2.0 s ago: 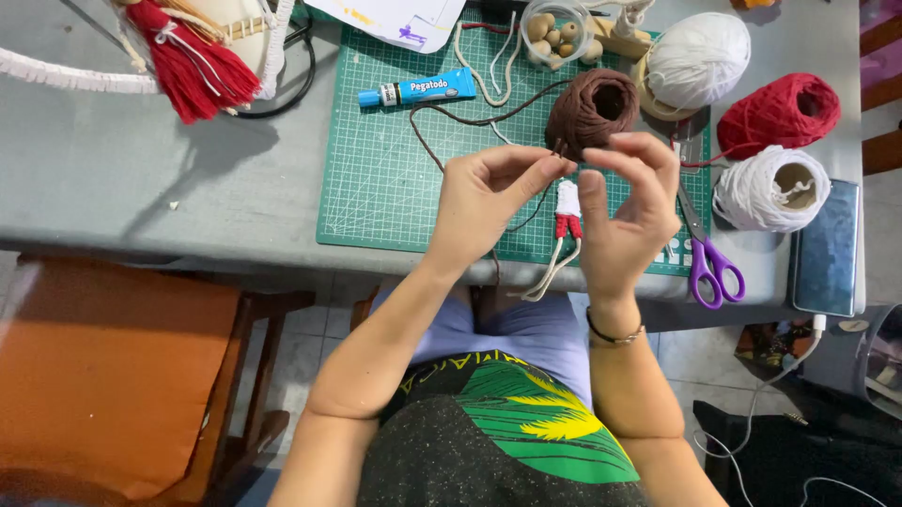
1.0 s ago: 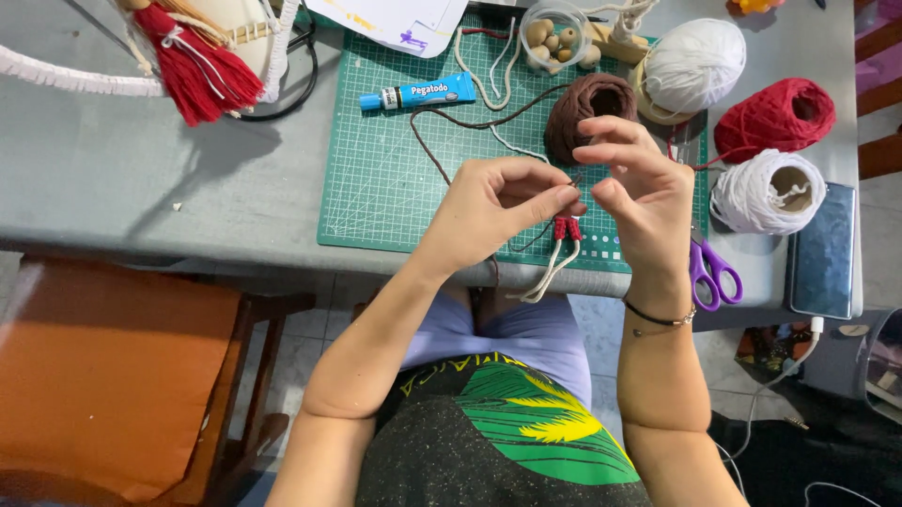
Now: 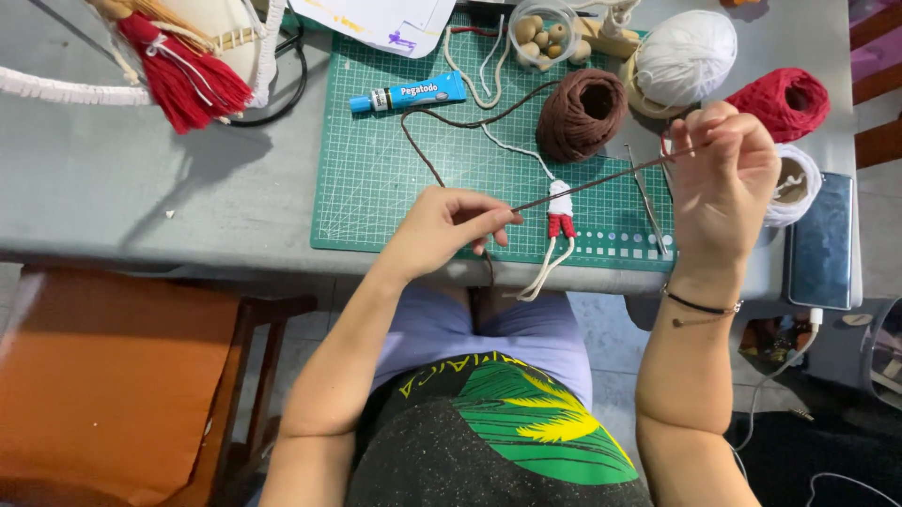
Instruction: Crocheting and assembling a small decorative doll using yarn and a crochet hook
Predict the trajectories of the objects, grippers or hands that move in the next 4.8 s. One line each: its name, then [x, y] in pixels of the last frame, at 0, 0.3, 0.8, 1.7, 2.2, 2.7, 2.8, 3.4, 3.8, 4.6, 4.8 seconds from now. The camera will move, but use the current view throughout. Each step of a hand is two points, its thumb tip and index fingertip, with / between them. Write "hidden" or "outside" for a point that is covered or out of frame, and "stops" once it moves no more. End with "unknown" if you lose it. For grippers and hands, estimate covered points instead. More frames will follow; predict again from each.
small white and red yarn doll: [561, 211] [561, 211] [564, 213] [573, 207] [580, 204] [578, 207] [577, 205] [584, 203] stops
short piece of brown yarn: [585, 184] [572, 189] [508, 211] [518, 194] [520, 199] [521, 203] [518, 202] [521, 207] [558, 183] [559, 181] [567, 178]
pair of metal crochet hooks: [647, 201] [647, 201] [647, 201] [647, 201] [647, 201] [647, 201] [647, 201] [725, 239] [637, 269] [639, 263] [641, 258]
left hand: [507, 216]/[518, 221] [486, 215]/[497, 217] [479, 225]/[482, 238] [557, 187]/[560, 187] [559, 201]/[560, 196] [555, 203]/[556, 194] [553, 202]/[554, 193] [556, 203]/[558, 201] [559, 204]/[558, 197] [569, 206]/[563, 194] [571, 207]/[572, 189]
right hand: [731, 135]/[713, 145] [726, 154]/[706, 160] [536, 187]/[551, 164] [555, 217]/[599, 201] [551, 216]/[601, 210] [563, 212]/[593, 202] [614, 192]/[634, 178] [698, 223]/[714, 227] [604, 252]/[643, 269] [622, 253]/[649, 261] [629, 255]/[656, 261]

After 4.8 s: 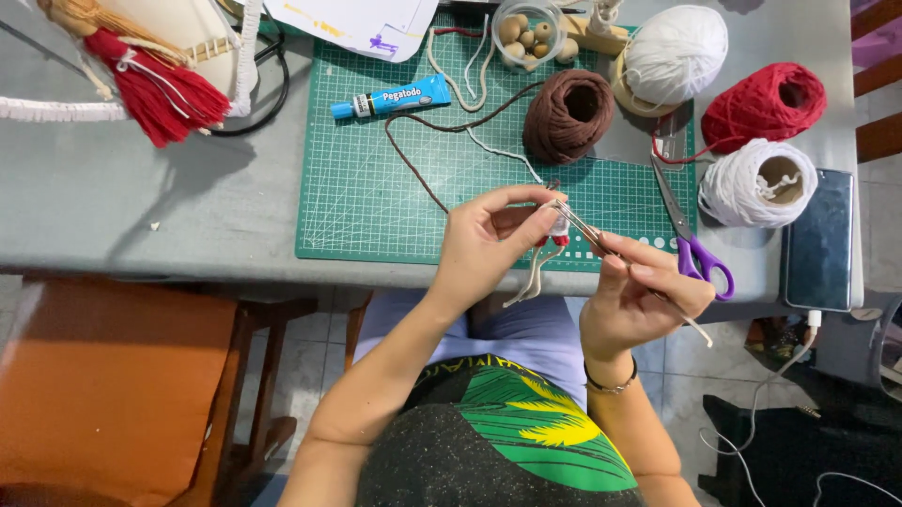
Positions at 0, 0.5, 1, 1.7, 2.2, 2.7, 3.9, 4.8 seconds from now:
small white and red yarn doll: [558, 230] [549, 229] [557, 238] [565, 231] [570, 219] [572, 223] [556, 258] [553, 247]
short piece of brown yarn: [552, 186] [550, 186] [551, 189] [566, 186] [569, 192] [546, 220] [490, 239] [487, 222]
pair of metal crochet hooks: [627, 269] [616, 284] [620, 280] [651, 275] [657, 286] [627, 297] [580, 305] [655, 281]
left hand: [556, 216]/[558, 197] [556, 212]/[553, 197] [564, 222]/[555, 198] [574, 219]/[565, 194] [573, 223]/[572, 209] [573, 230]/[567, 216] [551, 327]/[575, 313] [548, 320]/[586, 301]
right hand: [615, 267]/[643, 272] [590, 264]/[620, 280] [603, 275]/[638, 288] [641, 271]/[672, 279] [641, 276]/[677, 291] [602, 292]/[637, 309] [605, 268]/[586, 257] [580, 279]/[590, 281]

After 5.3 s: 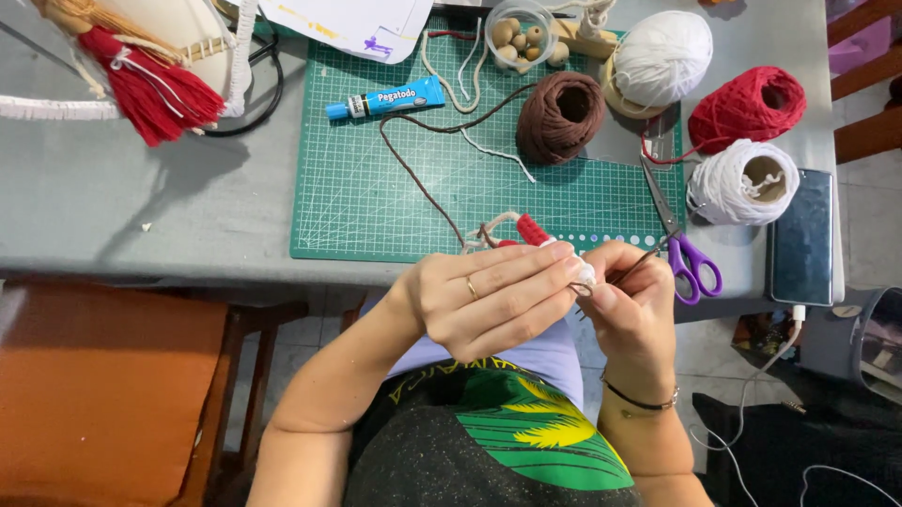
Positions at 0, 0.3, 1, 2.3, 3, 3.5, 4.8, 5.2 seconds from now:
small white and red yarn doll: [552, 246] [579, 256] [555, 239] [554, 244] [560, 260] [555, 257] [563, 218] [522, 224]
short piece of brown yarn: [486, 235] [571, 255] [553, 194] [556, 208] [566, 221] [560, 215] [561, 226] [455, 223]
pair of metal crochet hooks: [631, 269] [649, 251] [626, 255] [617, 236] [623, 244] [725, 289] [649, 244] [619, 246]
left hand: [552, 303]/[576, 296] [558, 270]/[567, 265] [556, 230]/[549, 212] [563, 237]/[557, 225] [560, 257]/[558, 235] [559, 249]/[555, 230] [542, 252]/[562, 230] [529, 283]/[548, 268]
right hand: [588, 285]/[579, 284] [623, 261]/[584, 258] [637, 258]/[644, 260] [656, 230]/[635, 242] [655, 233]/[651, 245] [774, 291]/[802, 283] [691, 254]/[676, 247] [637, 247]/[639, 235]

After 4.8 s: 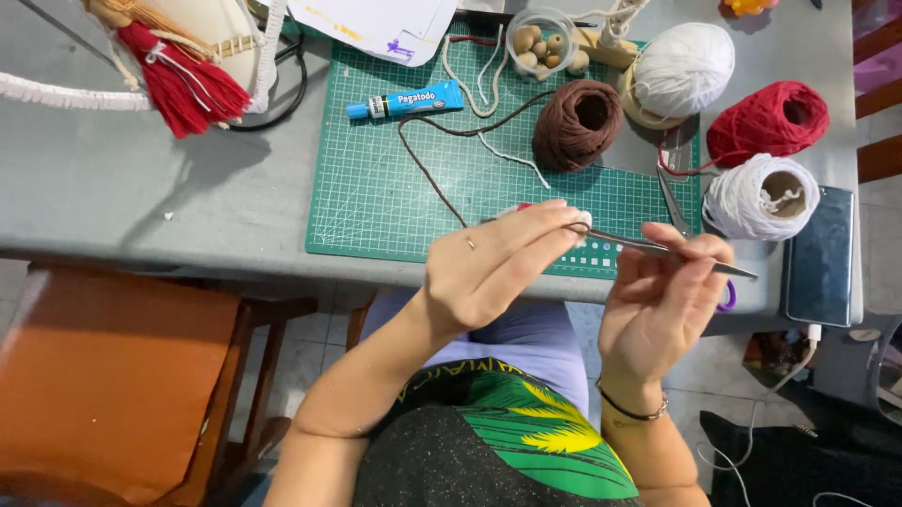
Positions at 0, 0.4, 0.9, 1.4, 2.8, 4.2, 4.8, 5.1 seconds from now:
small white and red yarn doll: [578, 220] [537, 224] [523, 228] [513, 216] [555, 230] [593, 245] [581, 256] [585, 254]
short piece of brown yarn: [576, 227] [468, 219] [443, 219] [439, 205] [454, 183] stops
pair of metal crochet hooks: [662, 251] [632, 252] [614, 262] [647, 229] [643, 220] [660, 243] [692, 279] [744, 348]
left hand: [555, 252]/[577, 231] [542, 283]/[561, 268] [520, 306]/[554, 275] [526, 265]/[540, 257] [584, 235]/[570, 228] [595, 256]/[583, 247] [599, 259]/[594, 257] [599, 257]/[596, 258]
right hand: [706, 262]/[690, 255] [650, 253]/[653, 241] [631, 265]/[633, 253] [585, 245]/[585, 242] [592, 239]/[594, 234] [605, 245]/[613, 254] [746, 258]/[671, 256] [850, 440]/[800, 373]

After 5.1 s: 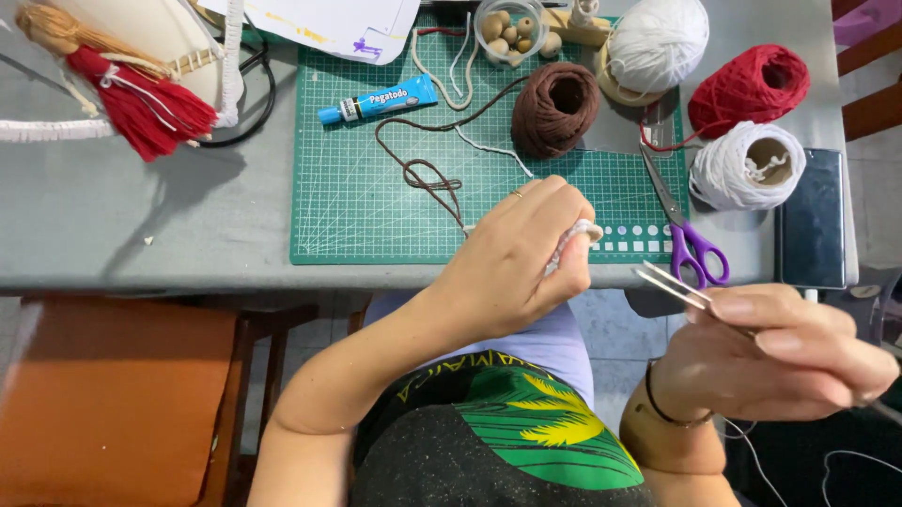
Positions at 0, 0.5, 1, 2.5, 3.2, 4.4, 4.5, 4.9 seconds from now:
small white and red yarn doll: [565, 239] [565, 235] [577, 227] [585, 222] [587, 239] [549, 237] [552, 240] [583, 253]
pair of metal crochet hooks: [733, 320] [663, 330] [626, 330] [720, 302] [650, 336] [649, 353] [636, 351] [631, 334]
left hand: [580, 241]/[577, 242] [577, 239]/[575, 233] [572, 232]/[569, 227] [588, 230]/[591, 214] [589, 241]/[588, 230] [581, 249]/[580, 228] [584, 248]/[583, 234] [564, 254]/[575, 247]
right hand: [843, 405]/[791, 340] [655, 341]/[690, 353] [609, 322]/[620, 340] [706, 300]/[740, 287] [622, 335]/[649, 338] [615, 348]/[639, 356] [606, 345]/[615, 355] [600, 330]/[597, 338]

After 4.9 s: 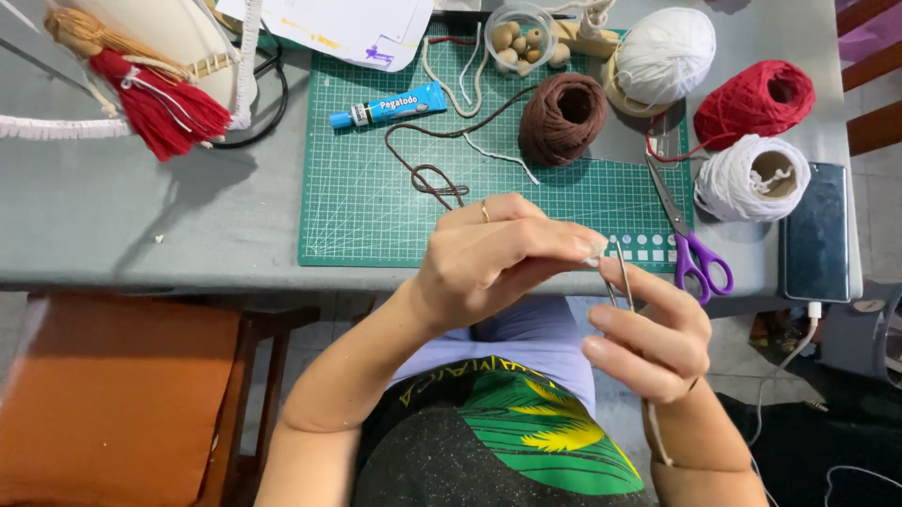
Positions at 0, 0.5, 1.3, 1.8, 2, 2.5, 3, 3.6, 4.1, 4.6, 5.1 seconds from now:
small white and red yarn doll: [592, 255] [583, 252] [581, 282] [595, 295] [601, 304] [605, 311] [554, 263] [575, 256] [558, 242] [552, 226] [550, 224]
pair of metal crochet hooks: [637, 338] [629, 327] [627, 322] [629, 333] [626, 329] [628, 342] [683, 287] [658, 265] [668, 259] [687, 274] [656, 328]
left hand: [573, 256]/[584, 249] [548, 262]/[573, 256] [583, 330]/[591, 303] [583, 341]/[603, 314] [585, 328]/[596, 308] [576, 336]/[593, 315] [582, 304]/[582, 297] [589, 300]/[579, 276] [587, 249]/[591, 237] [581, 234]/[581, 223] [583, 233]/[582, 223]
right hand: [606, 333]/[603, 340] [600, 334]/[595, 342] [575, 292]/[579, 307] [576, 341]/[588, 344] [571, 334]/[600, 343] [595, 348]/[583, 362] [664, 305]/[631, 269] [607, 255]/[602, 256] [608, 239]/[612, 235] [687, 283]/[736, 273] [631, 293]/[689, 307]

